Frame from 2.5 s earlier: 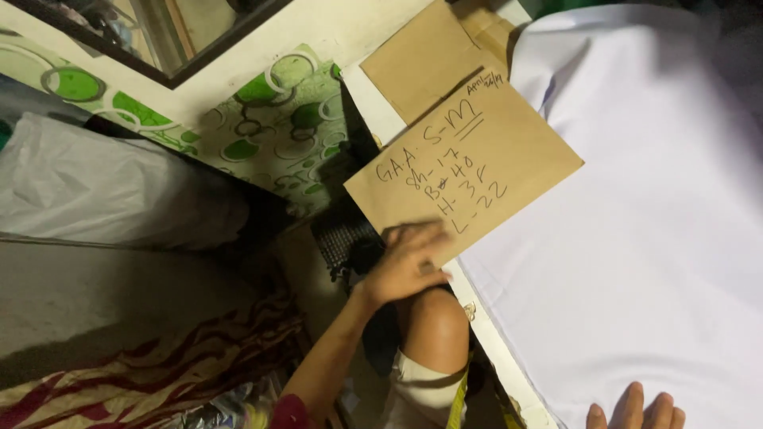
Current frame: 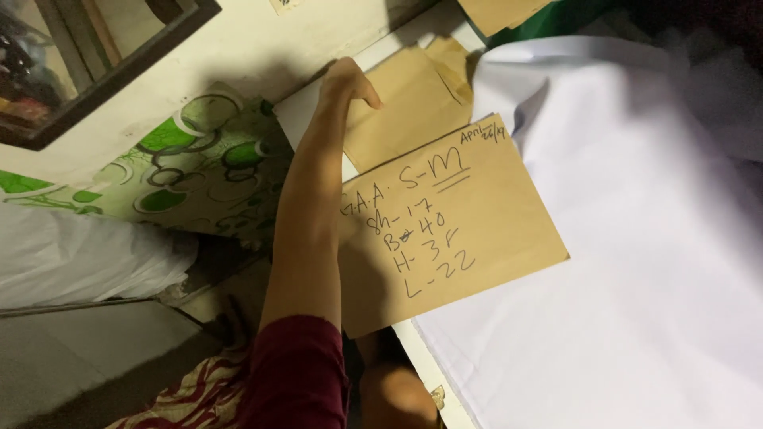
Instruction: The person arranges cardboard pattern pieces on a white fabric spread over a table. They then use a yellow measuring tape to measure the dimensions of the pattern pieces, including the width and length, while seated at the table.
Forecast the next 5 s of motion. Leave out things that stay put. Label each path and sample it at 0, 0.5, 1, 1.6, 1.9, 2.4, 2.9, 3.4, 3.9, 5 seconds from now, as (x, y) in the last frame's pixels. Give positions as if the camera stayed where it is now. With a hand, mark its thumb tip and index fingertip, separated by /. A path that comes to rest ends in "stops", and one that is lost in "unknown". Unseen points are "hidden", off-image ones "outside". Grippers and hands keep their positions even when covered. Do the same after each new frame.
brown envelope with handwritten measurements: (444, 226) (444, 226) (444, 226) (444, 226) (430, 226) (391, 175) (335, 334) stops
cardboard bodice pattern with dart slits: (405, 105) (409, 107) (364, 79) (437, 221) (435, 218) (395, 129) (403, 124) (399, 118) (527, 287) (495, 332)
cardboard pattern labeled school uniform: hidden hidden hidden (458, 347) (461, 381) (443, 262) (394, 364) stops
left hand: (378, 107)/(352, 82) (396, 119)/(370, 93) (273, 119)/(277, 127) (420, 314)/(415, 266) (408, 290)/(415, 260) (379, 196)/(380, 180) (421, 186)/(393, 146) (404, 164)/(403, 148) (522, 393)/(538, 367) outside/(527, 427)

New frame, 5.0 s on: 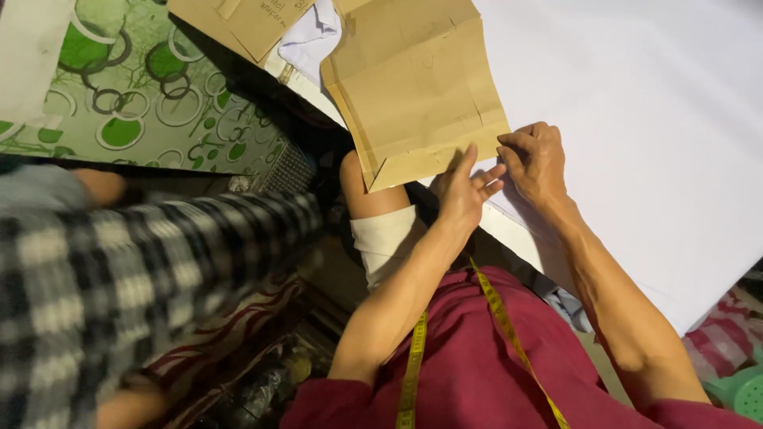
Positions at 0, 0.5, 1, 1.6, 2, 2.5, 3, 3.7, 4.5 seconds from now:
cardboard bodice pattern with dart slits: (415, 89) (419, 90) (420, 80) (405, 84) (403, 76) (399, 54) (491, 42) stops
cardboard pattern labeled school uniform: (265, 18) (265, 18) (265, 18) (265, 18) (265, 18) (265, 18) (265, 18) outside outside
left hand: (472, 146)/(464, 150) (482, 142)/(476, 154) (482, 149)/(478, 155) (426, 165)/(431, 173) (420, 173)/(421, 179) (426, 171)/(427, 181) (543, 213)/(552, 215) (308, 28)/outside (404, 49)/(406, 3)
right hand: (502, 150)/(503, 141) (491, 143)/(495, 136) (493, 137)/(498, 141) (462, 153)/(464, 150) (426, 161)/(427, 160) (436, 165)/(435, 162) (486, 79)/(489, 90) (500, 129)/(501, 137) (530, 105)/(533, 114)

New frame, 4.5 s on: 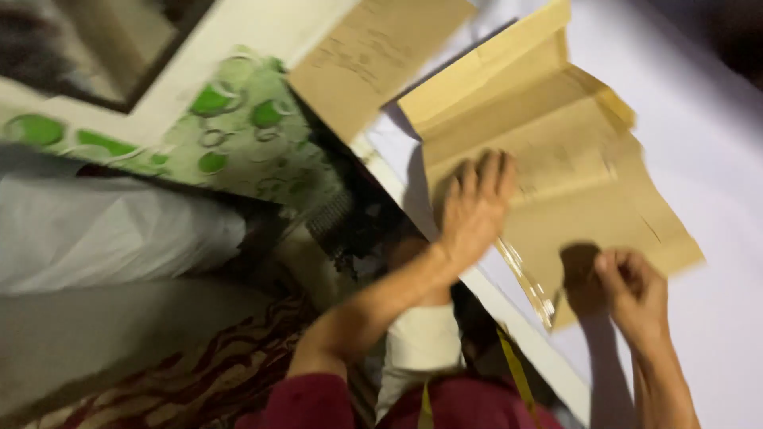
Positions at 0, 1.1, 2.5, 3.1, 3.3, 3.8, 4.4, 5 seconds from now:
cardboard pattern labeled school uniform: (519, 131) (622, 314) (632, 356) (619, 344) (614, 338) (569, 295) stops
left hand: (492, 190)/(505, 156) (570, 215)/(563, 209) (620, 308)/(620, 308) (631, 322)/(616, 319) (633, 323)/(617, 315) (623, 298)/(641, 296) outside outside
right hand: (603, 261)/(604, 269) (694, 414)/(692, 414) (625, 324)/(626, 323) (634, 339)/(633, 339) (633, 340)/(631, 339) (658, 357)/(651, 354) outside outside

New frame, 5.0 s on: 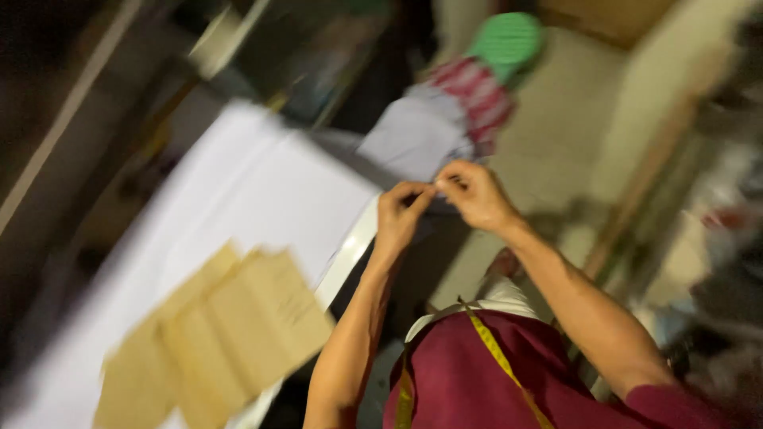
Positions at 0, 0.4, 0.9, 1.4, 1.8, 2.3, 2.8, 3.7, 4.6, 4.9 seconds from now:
left hand: (435, 193)/(435, 191) (628, 155)/(630, 158) outside outside outside outside outside outside outside outside
right hand: (440, 181)/(439, 178) (660, 149)/(660, 146) outside outside outside outside outside outside outside outside

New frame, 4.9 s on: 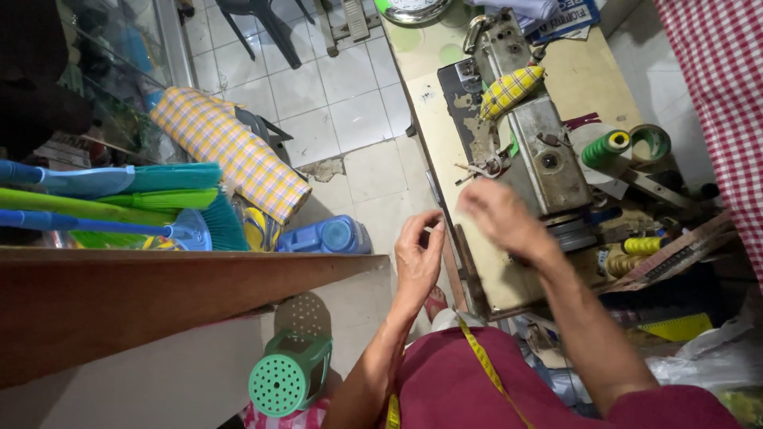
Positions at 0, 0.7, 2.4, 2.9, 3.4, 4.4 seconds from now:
left hand: (440, 225)/(443, 216) (370, 352)/(369, 343) outside outside outside outside
right hand: (466, 202)/(465, 206) (532, 62)/(535, 60) unknown

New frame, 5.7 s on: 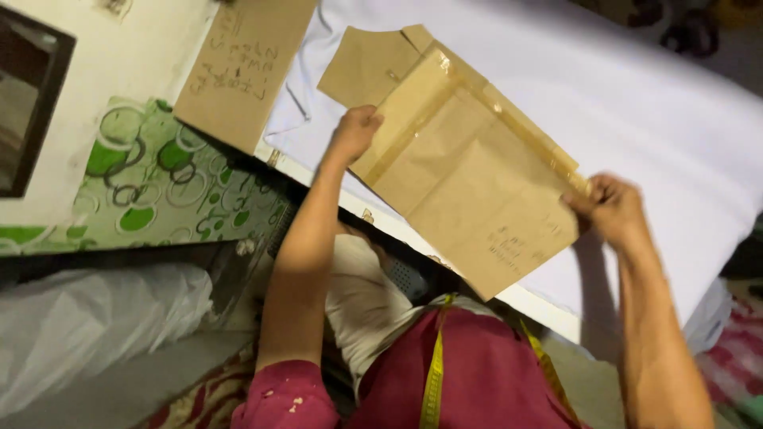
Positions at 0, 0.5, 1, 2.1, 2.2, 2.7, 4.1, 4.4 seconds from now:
cardboard bodice pattern with dart slits: (381, 72) (381, 72) (381, 72) (381, 72) (381, 72) (381, 72) (453, 125) (454, 127)
cardboard pattern labeled school uniform: (471, 173) (492, 144) (505, 104) (495, 142) (489, 142) (478, 136) outside outside
left hand: (382, 119)/(383, 114) (389, 89)/(386, 103) (357, 54)/(366, 59) (340, 107)/(332, 119) (346, 111)/(350, 116) (342, 106)/(344, 106) (381, 121)/(376, 138) (400, 117)/(382, 132)
right hand: (565, 199)/(583, 196) (590, 154)/(589, 154) (596, 142)/(594, 134) (608, 163)/(612, 144) (604, 163)/(613, 143) (619, 136)/(617, 148) (559, 160)/(565, 144) (551, 171)/(556, 150)

